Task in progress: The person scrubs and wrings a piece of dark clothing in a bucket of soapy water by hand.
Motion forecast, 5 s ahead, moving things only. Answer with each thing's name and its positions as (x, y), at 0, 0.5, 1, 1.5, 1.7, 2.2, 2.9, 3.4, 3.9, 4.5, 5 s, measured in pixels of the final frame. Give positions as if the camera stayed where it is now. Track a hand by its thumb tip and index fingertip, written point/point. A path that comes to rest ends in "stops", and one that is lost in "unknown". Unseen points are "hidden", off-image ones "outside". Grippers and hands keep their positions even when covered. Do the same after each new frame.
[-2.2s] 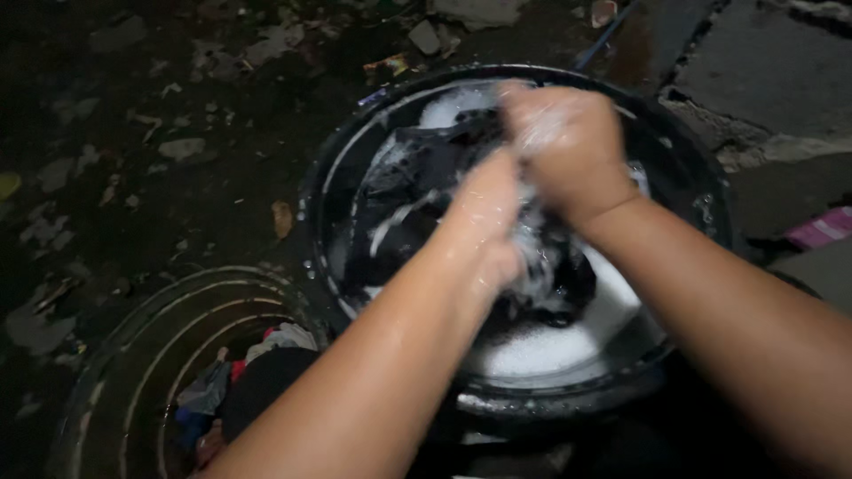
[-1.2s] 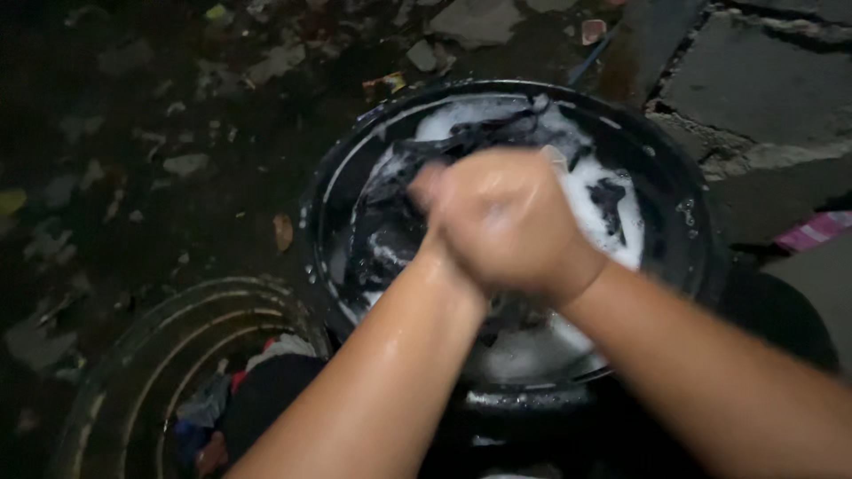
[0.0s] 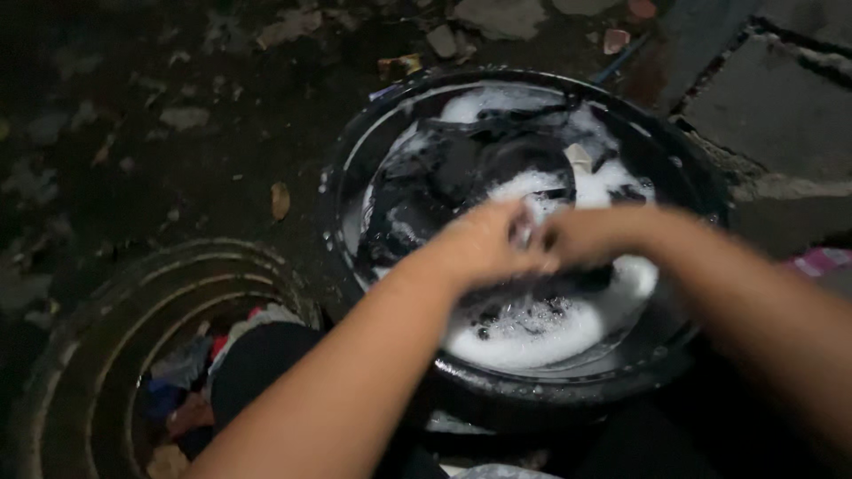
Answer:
black garment: (539, 273) (611, 104) (599, 146) (520, 227) (464, 230) (338, 235) (195, 241) hidden hidden hidden hidden
dark gray underwear with yellow-green waistband: hidden hidden hidden hidden hidden hidden hidden (488, 224) (496, 238) (544, 186) (561, 144)
left hand: (550, 272)/(524, 221) (610, 172)/(545, 111) (630, 145)/(589, 105) (572, 122)/(602, 144) (582, 223)/(571, 245) (535, 233)/(517, 242) (182, 141)/(175, 160) (450, 157)/(455, 146) (496, 106)/(546, 122) (491, 89)/(529, 108) (487, 56)/(480, 64)
right hand: (541, 270)/(529, 257) outside (643, 67)/(596, 91) (508, 157)/(502, 170) (470, 296)/(512, 299) (458, 323)/(433, 316) (504, 317)/(492, 306) (504, 151)/(497, 152) (513, 139)/(504, 110) (615, 70)/(597, 61) (690, 61)/(678, 64)

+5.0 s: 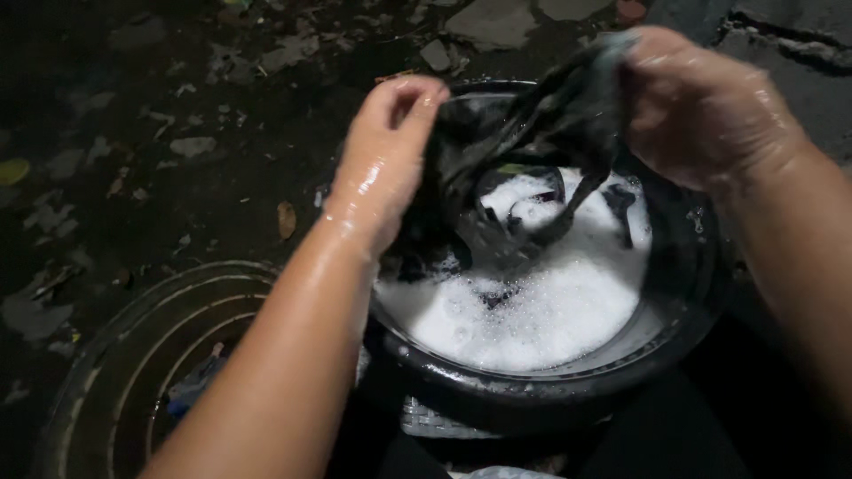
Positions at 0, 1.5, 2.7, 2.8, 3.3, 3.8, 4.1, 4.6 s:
dark gray underwear with yellow-green waistband: (519, 153) (502, 203) (512, 227) (518, 211) (528, 258) (525, 195) (563, 162) (524, 263)
left hand: (439, 80)/(438, 86) (449, 100)/(507, 130) (504, 124)/(518, 160) (512, 123)/(521, 168) (505, 174)/(534, 184) (480, 121)/(517, 130) (505, 132)/(532, 147) (510, 167)/(548, 177)
right hand: (627, 67)/(618, 70) (536, 122)/(495, 141) (529, 166)/(517, 160) (536, 145)/(530, 152) (476, 154)/(490, 173) (517, 126)/(513, 129) (646, 34)/(603, 59) (460, 161)/(482, 185)

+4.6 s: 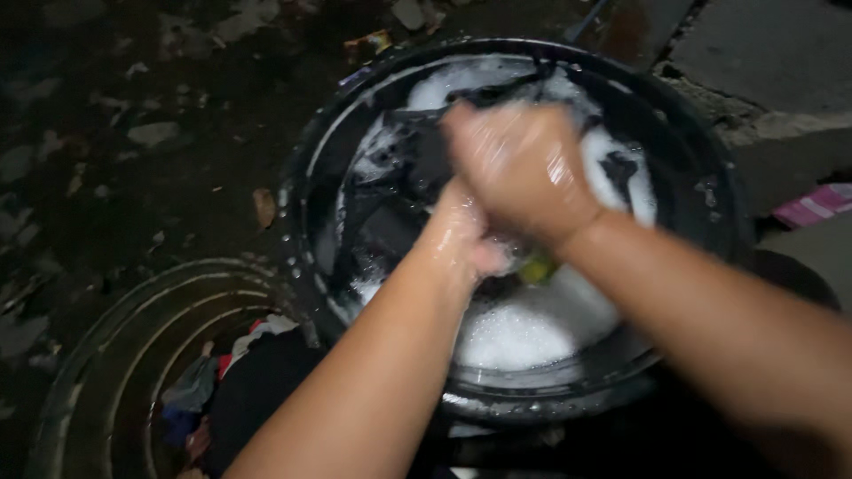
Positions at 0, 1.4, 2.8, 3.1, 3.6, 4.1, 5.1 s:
dark gray underwear with yellow-green waistband: (522, 255) (518, 245) (516, 215) (503, 173) (507, 229) (516, 160) (484, 188)
left hand: (503, 144)/(546, 154) (495, 167)/(517, 171) (482, 133)/(511, 137) (419, 99)/(456, 101) (464, 148)/(506, 153) (446, 131)/(438, 130) (369, 126)/(426, 125)
right hand: (444, 146)/(471, 171) (489, 163)/(496, 161) (521, 98)/(515, 114) (555, 90)/(543, 126) (444, 113)/(460, 142) outside/(544, 33) (516, 163)/(532, 169)

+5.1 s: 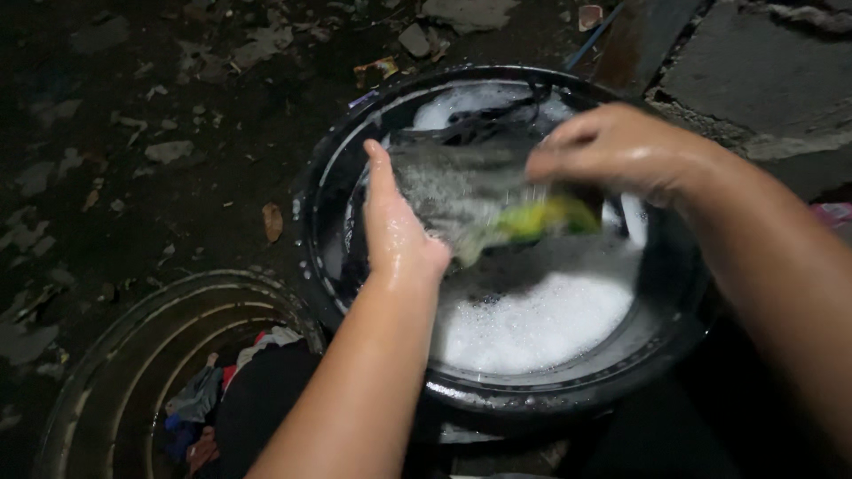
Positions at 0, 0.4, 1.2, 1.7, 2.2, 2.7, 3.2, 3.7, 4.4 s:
dark gray underwear with yellow-green waistband: (486, 200) (534, 256) (545, 215) (529, 191) (557, 228) (528, 230) (557, 169) (489, 304) (507, 158)
left hand: (377, 141)/(430, 140) (472, 179)/(505, 189) (509, 116)/(563, 149) (495, 118)/(486, 152) (479, 146)/(518, 157) (505, 155)/(534, 188) (481, 116)/(515, 144) (478, 139)/(536, 176) (360, 91)/(431, 101)
right hand: (516, 176)/(531, 182) (452, 143)/(473, 170) (545, 101)/(540, 119) (571, 132)/(557, 127) (496, 150)/(484, 151) (521, 156)/(521, 139) outside/(592, 40) (460, 174)/(476, 195) (605, 73)/(565, 97)

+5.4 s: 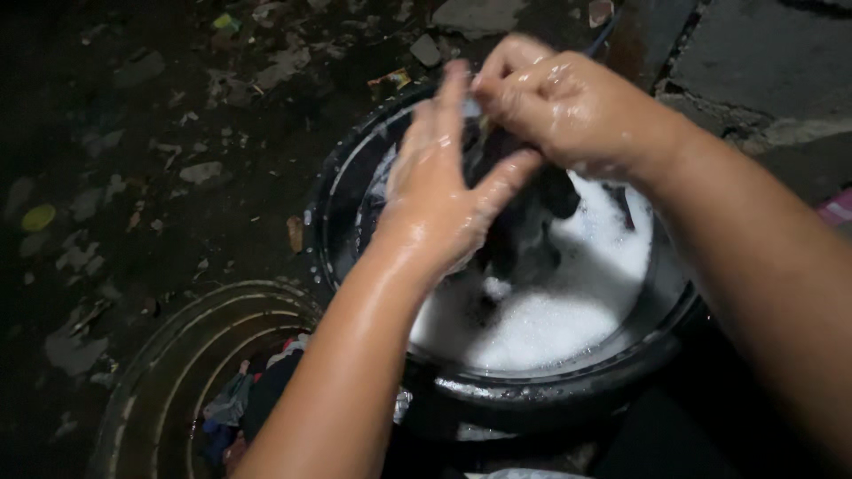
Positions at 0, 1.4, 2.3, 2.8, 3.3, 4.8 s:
dark gray underwear with yellow-green waistband: (519, 213) (516, 204) (496, 279) (500, 226) (577, 140) (465, 193)
left hand: (501, 167)/(500, 166) (504, 118)/(515, 149) (466, 123)/(499, 131) (450, 99)/(453, 95) (463, 133)/(500, 138) (470, 128)/(512, 146)
right hand: (490, 93)/(501, 127) (520, 85)/(520, 123) (457, 134)/(458, 136) (494, 173)/(497, 184) (418, 156)/(452, 191) (443, 158)/(447, 158)

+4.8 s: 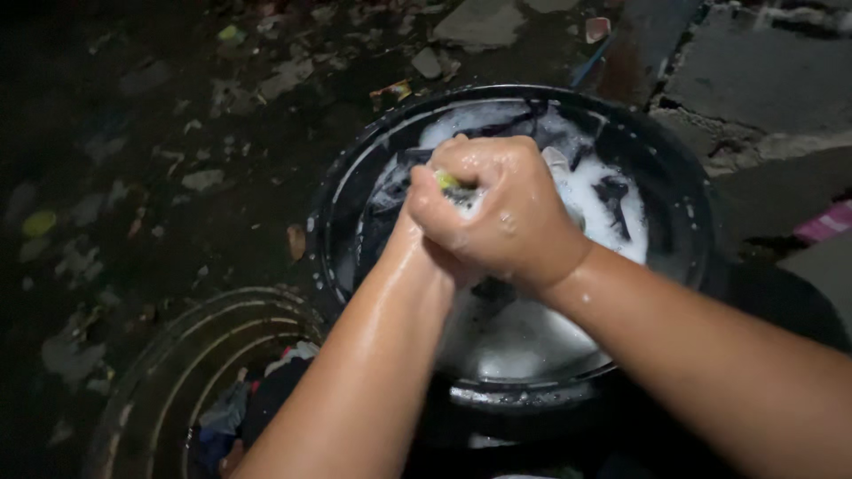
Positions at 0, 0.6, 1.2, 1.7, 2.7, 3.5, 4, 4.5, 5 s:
dark gray underwear with yellow-green waistband: (463, 200) (473, 213) (471, 200) (535, 255) (447, 222) (484, 203) (510, 243) (547, 230) (494, 308)
left hand: (468, 135)/(510, 154) (428, 138)/(453, 140) (344, 136)/(396, 132) (514, 177)/(549, 182) (440, 183)/(457, 162) (442, 186)/(438, 226) (462, 152)/(479, 167) (452, 176)/(491, 175) (470, 186)/(497, 195)
right hand: (441, 166)/(446, 166) (487, 140)/(479, 174) (544, 132)/(534, 160) (469, 147)/(468, 145) (456, 163)/(458, 176) (537, 103)/(523, 135) (501, 178)/(494, 181) (440, 207)/(444, 184) (438, 208)/(449, 221)

